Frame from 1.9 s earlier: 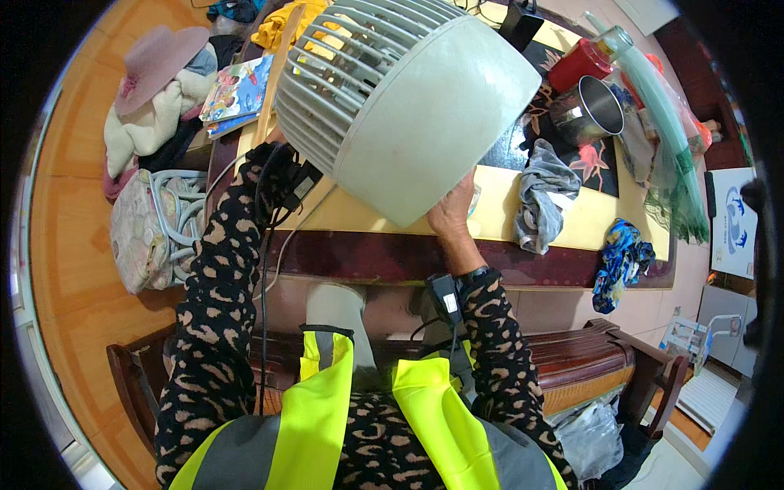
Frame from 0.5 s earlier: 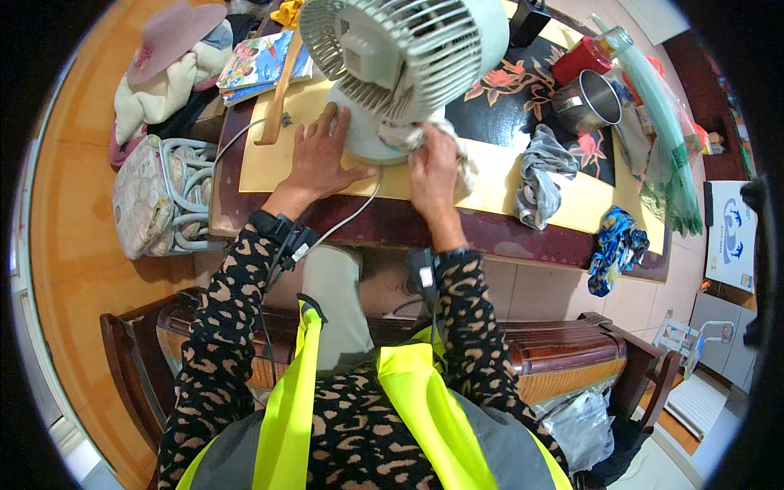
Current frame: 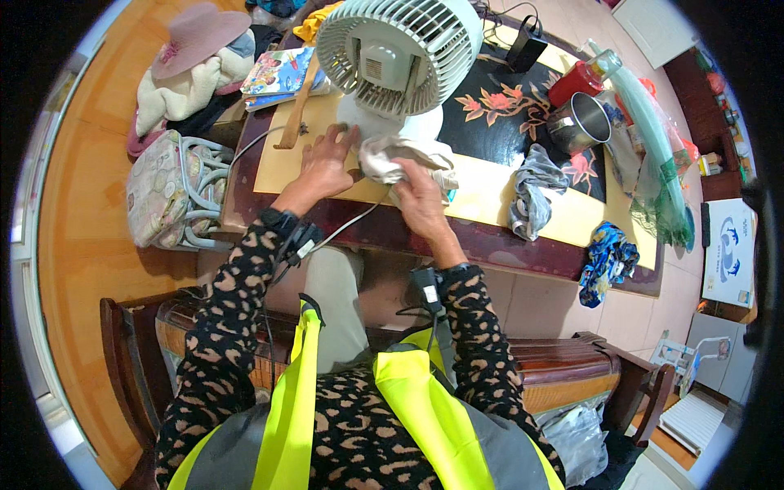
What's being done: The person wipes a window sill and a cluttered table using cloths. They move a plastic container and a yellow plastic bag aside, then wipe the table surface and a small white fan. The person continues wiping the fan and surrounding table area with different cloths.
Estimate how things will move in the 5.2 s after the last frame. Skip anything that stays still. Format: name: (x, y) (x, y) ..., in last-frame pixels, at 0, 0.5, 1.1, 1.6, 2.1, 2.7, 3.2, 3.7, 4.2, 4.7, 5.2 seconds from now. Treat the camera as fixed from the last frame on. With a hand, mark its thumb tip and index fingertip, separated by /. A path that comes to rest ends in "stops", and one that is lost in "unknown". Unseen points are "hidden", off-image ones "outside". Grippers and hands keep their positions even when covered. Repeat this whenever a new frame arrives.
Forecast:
small white desk fan: (394, 67) (395, 63) (405, 63) (416, 86) (412, 92) (404, 97) (418, 94) (428, 98) stops
white cloth with teal patches: (408, 159) (308, 148) (337, 110) (350, 141) (356, 153) (350, 159) (351, 158) (360, 160) (343, 146) (358, 154) (348, 163)
grey cloth: (535, 190) (535, 190) (535, 190) (535, 190) (540, 178) (590, 187) stops
blue floral cloth: (606, 261) (606, 261) (606, 261) (606, 261) (606, 261) (609, 253) (482, 224) (423, 200) (432, 204) stops
left hand: (364, 174)/(355, 125) (307, 142)/(312, 133) (360, 127)/(349, 101) (371, 177)/(364, 149) (354, 195)/(359, 174) (350, 197)/(356, 172) (360, 196)/(366, 174) (364, 201)/(369, 177) (346, 173)/(344, 141) (389, 202)/(390, 180) (364, 174)/(357, 151)
right hand: (401, 185)/(394, 163) (386, 173)/(392, 144) (386, 143)/(406, 99) (392, 168)/(410, 123) (509, 200)/(529, 175) (600, 234)/(617, 230) (493, 195)/(494, 188) (423, 159)/(430, 140) (436, 177)/(444, 158) (435, 182)/(441, 160) (437, 182)/(445, 152)

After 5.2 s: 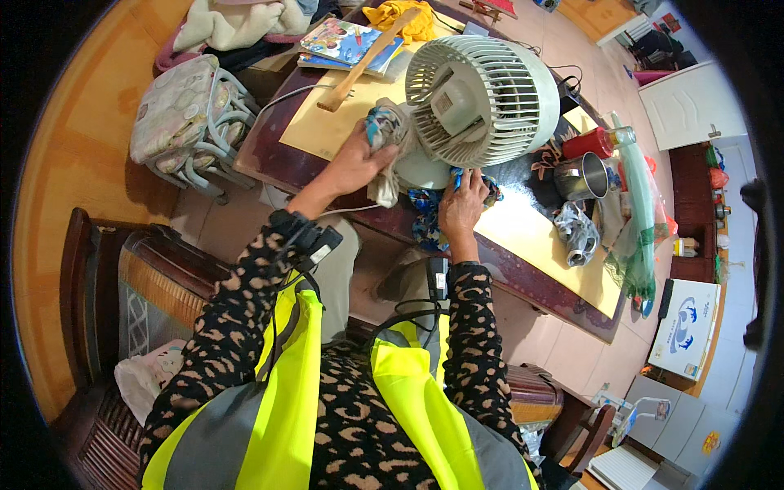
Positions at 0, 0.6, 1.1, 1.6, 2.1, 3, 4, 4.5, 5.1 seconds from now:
small white desk fan: (474, 110) (481, 102) (477, 96) (480, 103) (480, 98) (484, 111) (471, 125) (464, 151) (466, 183)
white cloth with teal patches: (387, 145) (404, 115) (408, 174) (398, 111) (389, 114) (389, 120) (377, 155) (372, 140) (381, 141)
blue floral cloth: (443, 206) (441, 192) (437, 193) (435, 190) (437, 192) (473, 184) (447, 209) (429, 243) (420, 118)
left hand: (400, 159)/(398, 138) (405, 134)/(406, 113) (385, 190)/(398, 171) (414, 94)/(419, 87) (396, 133)/(385, 112) (424, 95)/(429, 87) (384, 169)/(373, 146) (382, 169)/(380, 140) (382, 175)/(383, 148)
right hand: (450, 189)/(465, 166) (437, 183)/(453, 165) (442, 189)/(448, 160) (441, 193)/(449, 165) (439, 188)/(448, 161) (490, 143)/(493, 132) (457, 161)/(461, 152) (447, 208)/(455, 197) (454, 151)/(453, 141)

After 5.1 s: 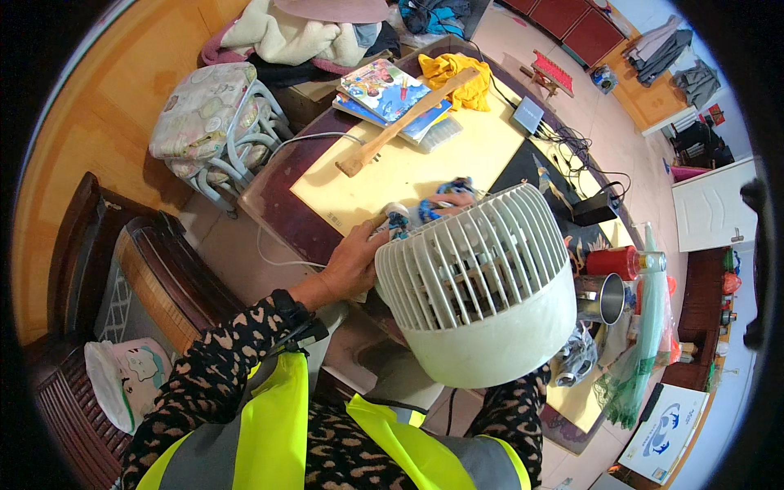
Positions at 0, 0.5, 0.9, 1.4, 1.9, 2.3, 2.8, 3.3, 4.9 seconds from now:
small white desk fan: (475, 282) (470, 252) (479, 242) (486, 248) (487, 264) (477, 266) (492, 240) stops
white cloth with teal patches: (396, 220) (360, 284) (387, 217) (392, 280) (420, 193) (407, 214) (393, 238) (391, 287) (383, 295)
blue floral cloth: (446, 200) (437, 270) (425, 339) (419, 346) (409, 355) (403, 354) (425, 342) stops
left hand: (386, 258)/(396, 229) (385, 248)/(394, 229) (391, 241)/(398, 215) (379, 300)/(392, 280) (420, 218)/(422, 208) (449, 210)/(451, 209) (397, 270)/(402, 243) (374, 271)/(388, 251) (397, 316)/(405, 304)
right hand: (474, 239)/(475, 227) (481, 295)/(484, 279) (425, 320)/(437, 298) (432, 319)/(440, 301) (433, 332)/(434, 313) (432, 330)/(435, 307) (437, 317)/(444, 297) (438, 319)/(445, 299) (427, 327)/(433, 298)

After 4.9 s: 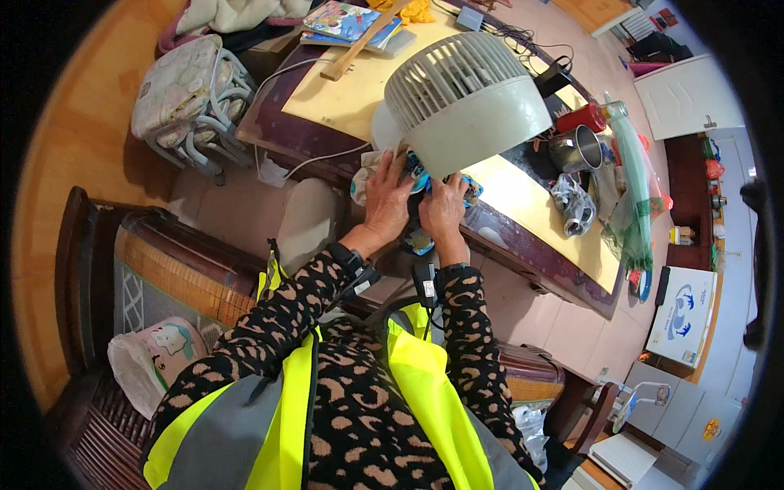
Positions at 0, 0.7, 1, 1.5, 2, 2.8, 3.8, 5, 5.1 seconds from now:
small white desk fan: (463, 105) (458, 106) (463, 116) (433, 115) (445, 140) (433, 110) (428, 99) (400, 69) (398, 67)
white cloth with teal patches: (386, 175) (376, 150) (378, 154) (328, 134) (330, 127) (328, 124) (385, 171) (346, 120) (347, 160)
blue floral cloth: (439, 208) (458, 189) (459, 204) (426, 217) (435, 212) (450, 202) (444, 197) (427, 151) (427, 150)
left hand: (403, 191)/(408, 177) (361, 157)/(365, 130) (383, 174)/(381, 143) (374, 131)/(373, 108) (380, 131)/(368, 115) (374, 123)/(373, 111) (386, 189)/(396, 175) (354, 125)/(358, 105) (354, 126)/(359, 107)
right hand: (433, 196)/(431, 167) (486, 149)/(487, 136) (474, 151)/(471, 144) (444, 184)/(445, 177) (481, 149)/(483, 142) (456, 185)/(468, 167) (432, 175)/(438, 137) (387, 163)/(379, 136) (388, 163)/(380, 139)

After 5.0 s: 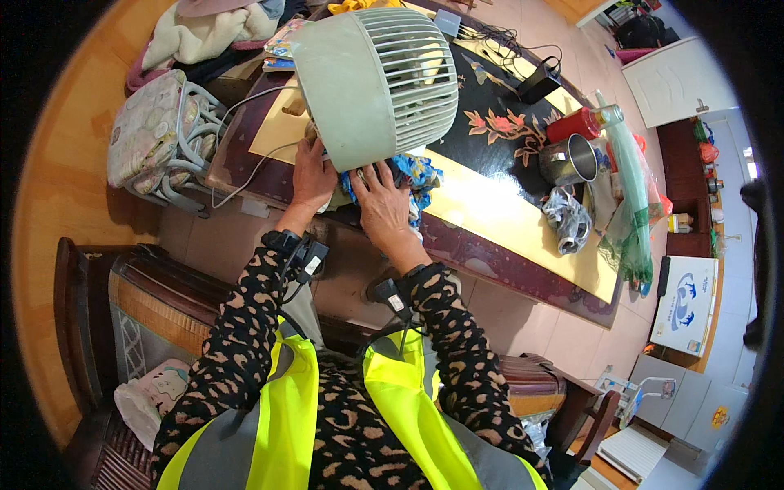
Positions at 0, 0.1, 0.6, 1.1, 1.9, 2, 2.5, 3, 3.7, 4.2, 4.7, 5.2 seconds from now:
small white desk fan: (371, 92) (368, 90) (356, 93) (363, 89) (348, 89) (346, 89) (353, 88) (337, 89) (335, 73) (355, 70) (354, 76) (391, 94)
white cloth with teal patches: (318, 153) (323, 196) (333, 195) (331, 194) (331, 193) (331, 194) (333, 190) (330, 194) (335, 192) (326, 185) (316, 161) (352, 180)
blue floral cloth: (407, 181) (406, 181) (436, 160) (399, 197) (422, 180) (427, 188) (495, 175) (443, 169) (441, 147) (424, 188) (438, 155) (459, 176)
left hand: (328, 157)/(330, 135) (328, 159)/(331, 137) (329, 162)/(325, 141) (329, 158)/(330, 136) (327, 160)/(323, 143) (326, 161)/(323, 143) (328, 155)/(328, 138) (323, 162)/(325, 150) (328, 167)/(323, 143) (315, 174)/(311, 155) (313, 133)/(307, 119) (351, 173)/(346, 154)
right hand: (365, 198)/(354, 171) (366, 198)/(354, 173) (416, 142)/(408, 120) (381, 213)/(364, 183) (417, 177)/(431, 165) (432, 176)/(446, 168) (530, 152)/(530, 147) (401, 145)/(411, 116) (397, 116)/(400, 93) (407, 179)/(409, 152) (404, 101)/(404, 90) (411, 129)/(416, 123)

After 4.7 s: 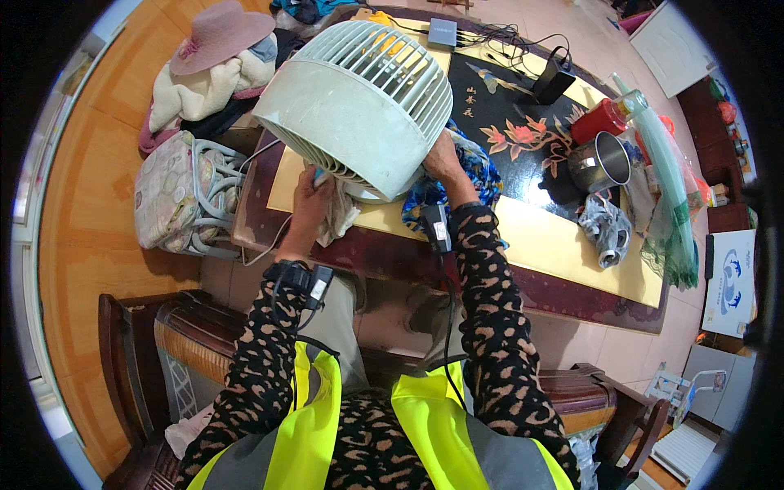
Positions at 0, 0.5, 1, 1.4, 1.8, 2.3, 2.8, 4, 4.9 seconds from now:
small white desk fan: (355, 113) (398, 125) (430, 125) (448, 116) (448, 125) (431, 145) (440, 163) (514, 191) (545, 202)
white cloth with teal patches: (336, 206) (375, 221) (368, 232) (349, 151) (361, 196) (369, 236) (372, 239) (406, 216) (455, 152)
blue floral cloth: (459, 181) (485, 200) (467, 236) (471, 228) (474, 220) (494, 213) (488, 253) (487, 279) (489, 295)
left hand: (328, 179)/(320, 164) (372, 214)/(365, 195) (360, 234)/(351, 212) (339, 153)/(336, 137) (375, 158)/(374, 140) (378, 185)/(364, 169) (386, 191)/(371, 176) (410, 230)/(406, 203) (458, 173)/(469, 153)
right hand: (413, 130)/(411, 117) (427, 157)/(433, 149) (437, 192)/(440, 185) (465, 192)/(458, 176) (458, 181)/(455, 169) (447, 181)/(449, 170) (451, 215)/(456, 194) (488, 244)/(490, 235) (507, 262)/(511, 249)

